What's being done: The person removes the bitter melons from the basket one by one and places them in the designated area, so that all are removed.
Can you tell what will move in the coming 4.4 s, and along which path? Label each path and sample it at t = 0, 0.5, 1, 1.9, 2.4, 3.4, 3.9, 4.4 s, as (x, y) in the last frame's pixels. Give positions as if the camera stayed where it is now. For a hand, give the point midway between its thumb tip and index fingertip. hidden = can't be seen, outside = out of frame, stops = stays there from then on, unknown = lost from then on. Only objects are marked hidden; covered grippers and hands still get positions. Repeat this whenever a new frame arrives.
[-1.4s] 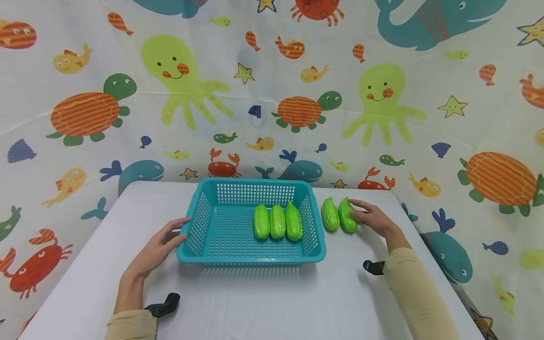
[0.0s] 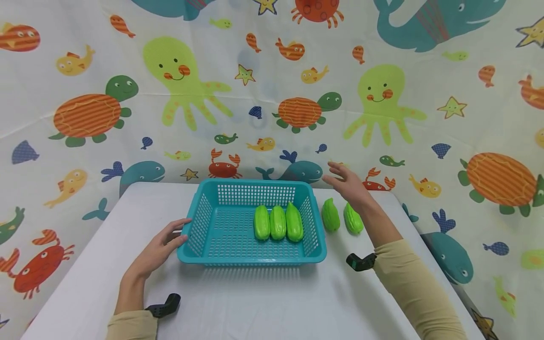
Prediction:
green bitter melon: (262, 223) (262, 223) (262, 223) (262, 223) (262, 223) (251, 221) (246, 222) (244, 221)
right hand: (322, 169) (301, 166) (280, 168) (260, 193) (255, 202) (243, 206) stops

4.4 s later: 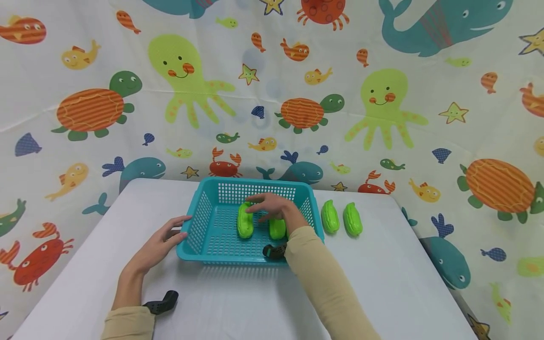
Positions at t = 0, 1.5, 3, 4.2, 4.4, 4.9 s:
green bitter melon: (245, 220) (245, 222) (248, 214) (282, 196) (294, 195) (343, 194)
right hand: (240, 207) (235, 218) (235, 209) (274, 191) (288, 189) (339, 187)

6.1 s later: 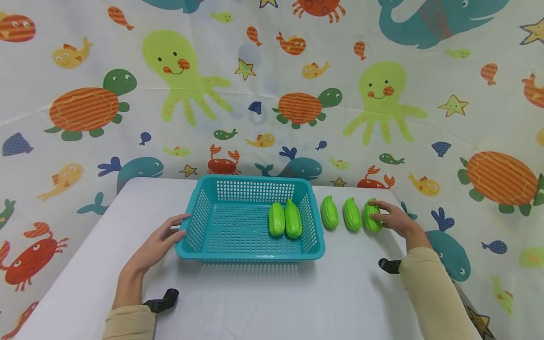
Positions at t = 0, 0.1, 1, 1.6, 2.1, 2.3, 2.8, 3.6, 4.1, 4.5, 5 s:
green bitter melon: (372, 216) (371, 217) (361, 216) (357, 214) stops
right hand: (365, 210) (364, 211) (355, 209) (359, 204) (363, 184) (357, 177) (336, 168) (308, 166) (294, 171) (284, 174) (276, 183)

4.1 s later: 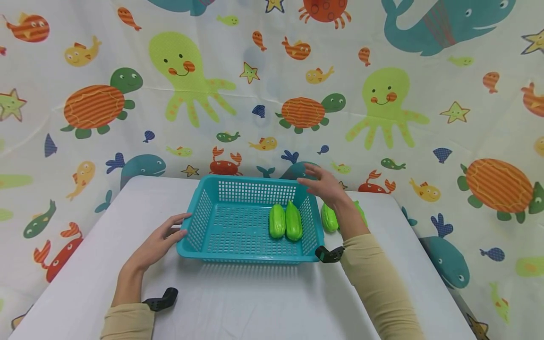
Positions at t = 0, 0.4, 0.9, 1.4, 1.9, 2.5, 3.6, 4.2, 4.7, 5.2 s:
green bitter melon: (277, 221) (277, 221) (277, 221) (277, 221) (277, 221) (272, 221) (264, 220) (262, 221) stops
right hand: (296, 173) (286, 176) (278, 185) (275, 191) (272, 201) (266, 202) (258, 208) (253, 212) stops

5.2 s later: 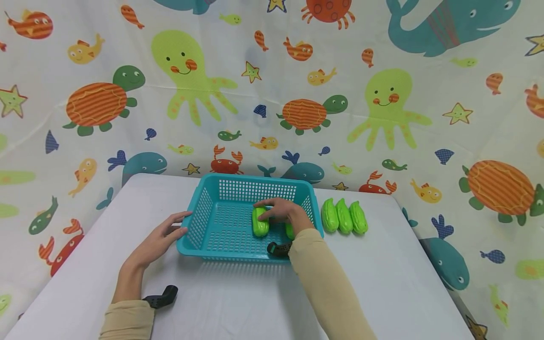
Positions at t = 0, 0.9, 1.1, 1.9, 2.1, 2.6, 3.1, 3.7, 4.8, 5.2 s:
green bitter melon: (260, 220) (260, 215) (260, 210) (266, 194) (274, 194) (305, 206) (335, 228) (350, 250) (341, 252) (340, 251)
right hand: (250, 214) (249, 209) (249, 204) (258, 186) (266, 186) (301, 199) (330, 224) (343, 245) (333, 244) (334, 244)

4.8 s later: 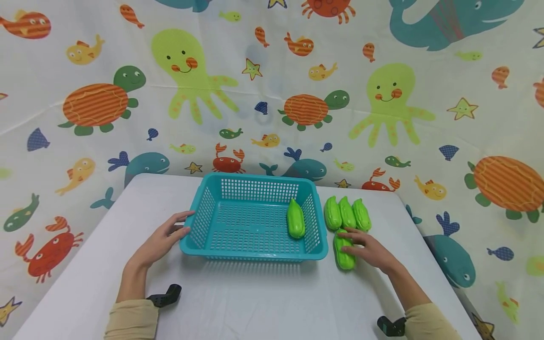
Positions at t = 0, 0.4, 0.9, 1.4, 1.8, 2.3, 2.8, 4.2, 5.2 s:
right hand: (336, 242) (337, 242) (339, 234) (332, 210) (318, 191) (299, 178) (289, 176) (280, 198) (280, 205)

